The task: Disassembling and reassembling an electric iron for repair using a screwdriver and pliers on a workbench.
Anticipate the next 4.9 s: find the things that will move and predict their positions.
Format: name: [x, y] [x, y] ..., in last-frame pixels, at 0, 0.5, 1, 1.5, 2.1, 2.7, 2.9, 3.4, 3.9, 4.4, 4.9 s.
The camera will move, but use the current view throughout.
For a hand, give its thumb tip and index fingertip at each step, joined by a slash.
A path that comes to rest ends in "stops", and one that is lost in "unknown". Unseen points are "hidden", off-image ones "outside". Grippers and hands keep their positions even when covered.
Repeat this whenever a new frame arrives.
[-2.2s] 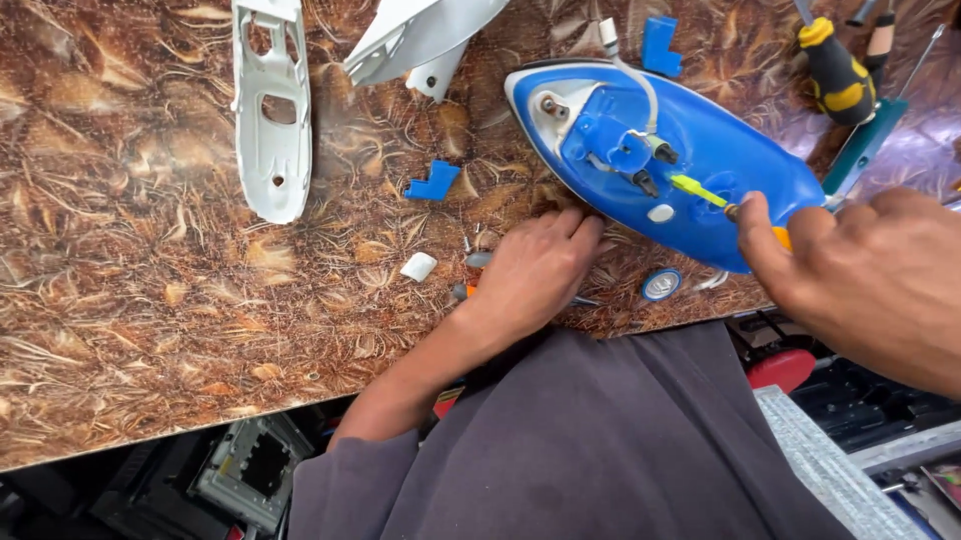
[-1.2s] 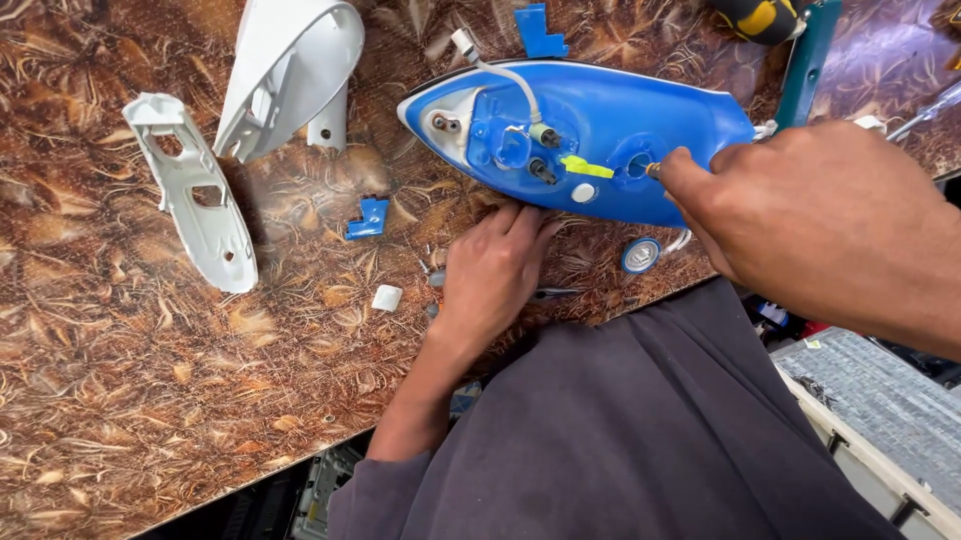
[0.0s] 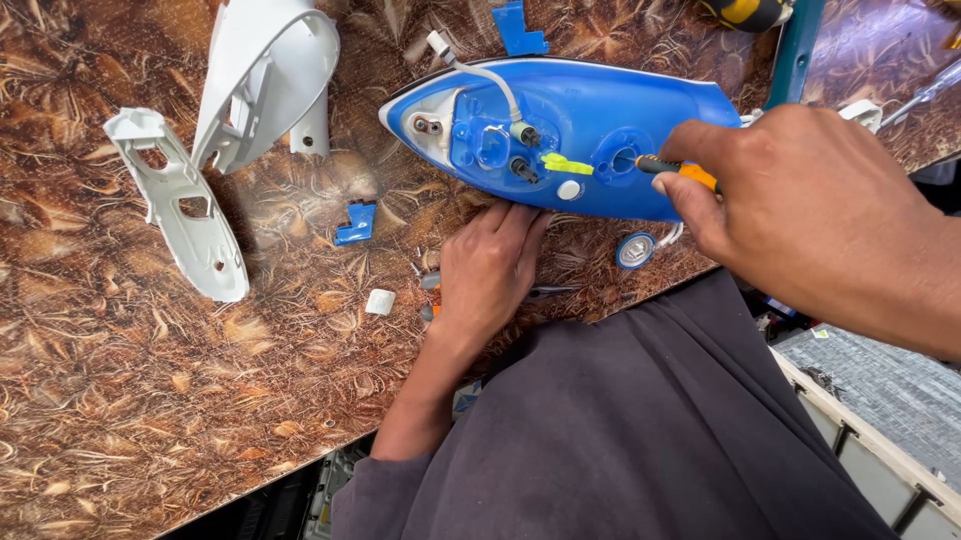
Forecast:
small orange and black screwdriver: [691, 174] [703, 167] [641, 167] [656, 167] [674, 166] [639, 146] hidden hidden hidden [652, 145] [678, 147]
left hand: [545, 220]/[528, 228] [546, 219]/[530, 228] [547, 221]/[533, 226] [547, 220]/[532, 227] [547, 219]/[531, 228] [545, 208]/[542, 209] [562, 219]/[555, 220] [556, 217]/[540, 232] [550, 210]/[542, 217] [551, 208]/[541, 214] [557, 213]/[537, 221]
right hand: [666, 188]/[668, 152] [664, 169]/[676, 164] [701, 193]/[696, 196] [694, 195]/[689, 182] [666, 173]/[673, 167] [663, 149]/[666, 167] [643, 171]/[663, 160] [669, 176]/[664, 165] [695, 167]/[675, 152] [663, 162]/[668, 142] [664, 155]/[665, 136]

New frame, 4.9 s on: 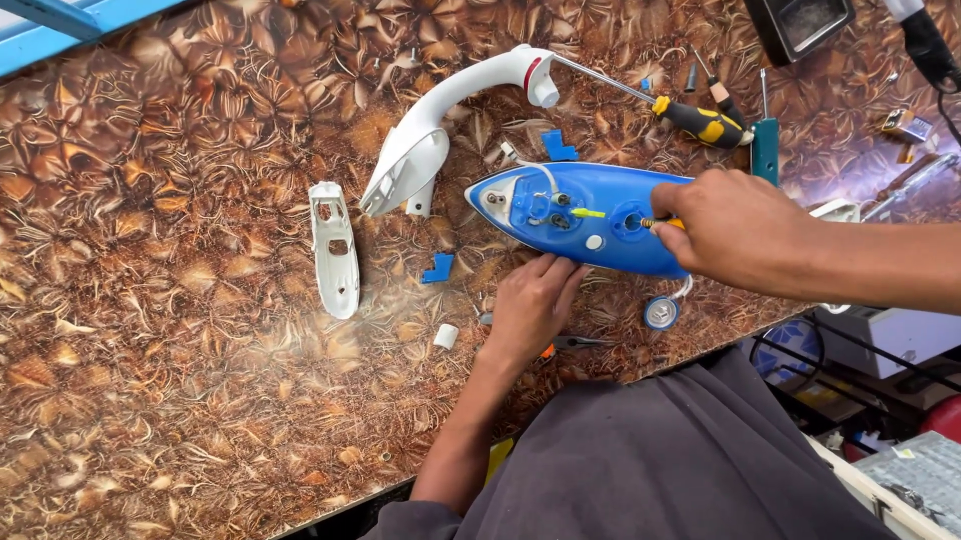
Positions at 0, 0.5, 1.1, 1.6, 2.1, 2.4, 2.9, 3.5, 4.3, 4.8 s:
small orange and black screwdriver: [670, 225] [672, 227] [674, 228] [666, 234] [668, 234] [659, 233] [654, 231] [649, 229] [624, 227] [634, 227]
right hand: [659, 230]/[661, 219] [658, 232]/[665, 224] [652, 231]/[663, 230] [645, 235]/[661, 244] [655, 233]/[662, 253] [666, 254]/[659, 224] [674, 251]/[652, 240] [647, 234]/[656, 235] [672, 254]/[664, 257] [643, 228]/[660, 237]

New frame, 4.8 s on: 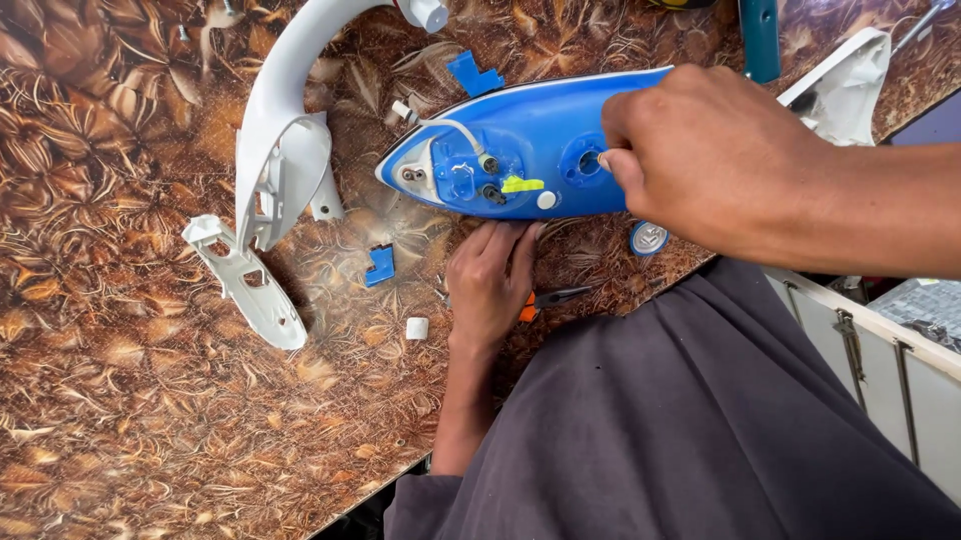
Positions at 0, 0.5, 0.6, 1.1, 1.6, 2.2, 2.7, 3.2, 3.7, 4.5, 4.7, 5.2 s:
small orange and black screwdriver: [604, 159] [635, 149] [632, 151] [622, 159] [632, 153] [605, 156] [635, 153] [632, 154] [630, 155] [605, 157] [623, 159] [604, 156]
right hand: [615, 160]/[639, 164] [626, 169]/[614, 136] [667, 165]/[626, 158] [626, 169]/[648, 172] [639, 178]/[628, 138] [619, 168]/[659, 168] [630, 178]/[624, 137] [657, 185]/[647, 162] [630, 184]/[628, 138] [609, 150]/[636, 184] [634, 172]/[621, 144] [617, 159]/[657, 168]

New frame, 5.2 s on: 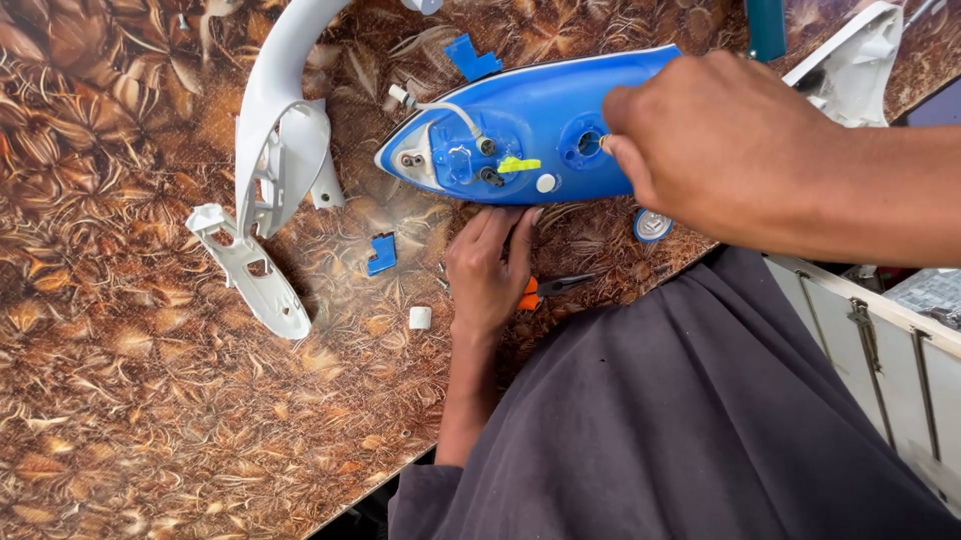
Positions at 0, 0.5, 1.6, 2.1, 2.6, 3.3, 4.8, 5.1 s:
small orange and black screwdriver: [607, 143] [614, 141] hidden [616, 140] [610, 149] [607, 145] [629, 145] [600, 144]
right hand: [620, 145]/[661, 153] [644, 158]/[637, 131] [640, 157]/[610, 148] [649, 132]/[642, 120] [649, 143]/[689, 175] [652, 137]/[675, 171] [646, 143]/[641, 142] [645, 145]/[653, 168]

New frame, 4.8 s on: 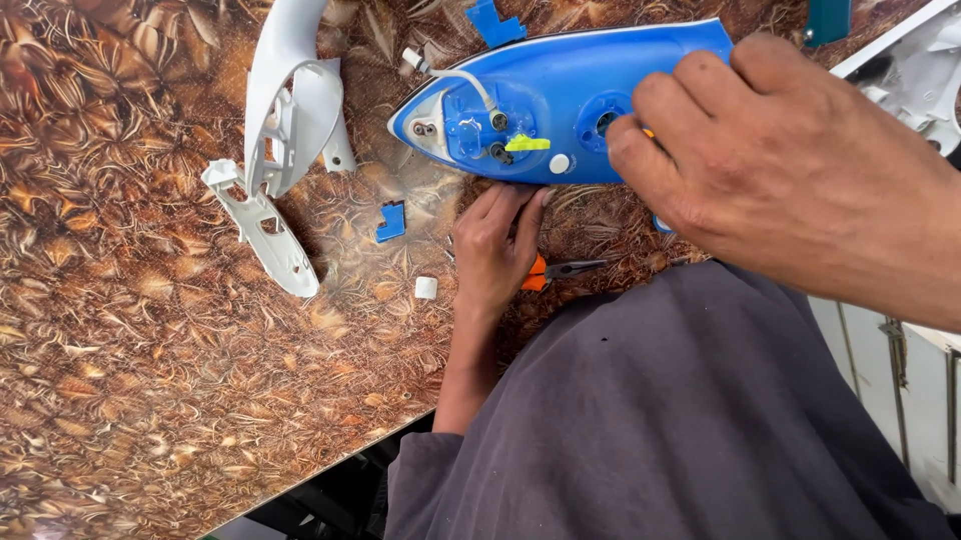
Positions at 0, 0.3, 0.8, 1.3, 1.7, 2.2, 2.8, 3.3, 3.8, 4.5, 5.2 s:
blue and white iron body: [565, 106] [563, 107] [564, 105] [567, 104] [574, 105] [584, 99] [584, 104] [586, 109] [593, 120] [603, 132] [604, 134]
small orange and black screwdriver: [646, 132] [615, 128] [620, 125] [632, 129] [754, 136] [756, 147] [750, 144] [772, 146] [771, 4] [643, 11] [643, 11]
left hand: [546, 194]/[537, 202] [544, 197]/[537, 198] [544, 194]/[536, 201] [547, 193]/[538, 202] [553, 191]/[537, 212] [591, 197]/[559, 192] [589, 170]/[572, 154] [585, 172]/[570, 162] [538, 203]/[450, 120] [560, 213]/[472, 140] [560, 217]/[480, 144]
right hand: [664, 131]/[659, 129] [663, 133]/[670, 158] [678, 133]/[679, 152] [630, 162]/[659, 117] [748, 149]/[784, 117] [752, 153]/[784, 128] [772, 150]/[775, 133] [807, 153]/[812, 128] [790, 5]/outside [771, 106]/outside [692, 194]/[690, 76]

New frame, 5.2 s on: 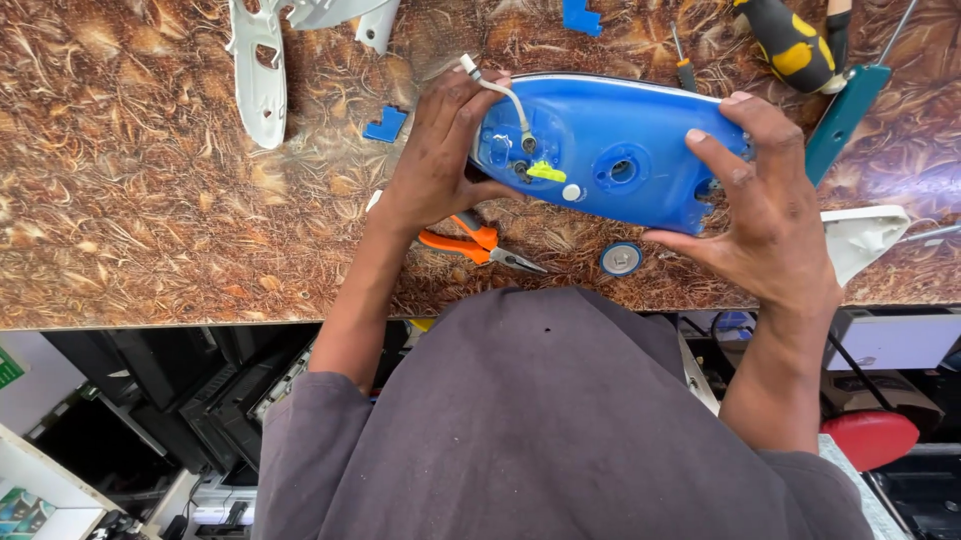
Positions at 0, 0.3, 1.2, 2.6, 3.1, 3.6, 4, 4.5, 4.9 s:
blue and white iron body: [604, 147] [603, 144] [604, 141] [604, 138] [607, 148] [625, 155] [633, 151] [605, 135] [638, 127]
left hand: [528, 199]/[500, 91] [529, 195]/[497, 91] [528, 193]/[502, 87] [526, 195]/[499, 82] [519, 192]/[510, 73] [528, 161]/[538, 49] [540, 150]/[551, 48] [497, 130]/[500, 45] [559, 132]/[548, 115]
right hand: [639, 237]/[695, 134] [640, 234]/[703, 138] [834, 210]/[818, 201] [697, 192]/[720, 153] [727, 222]/[749, 178] [726, 233]/[740, 200] [727, 232]/[730, 204] [726, 223]/[716, 193] [746, 209]/[732, 195]

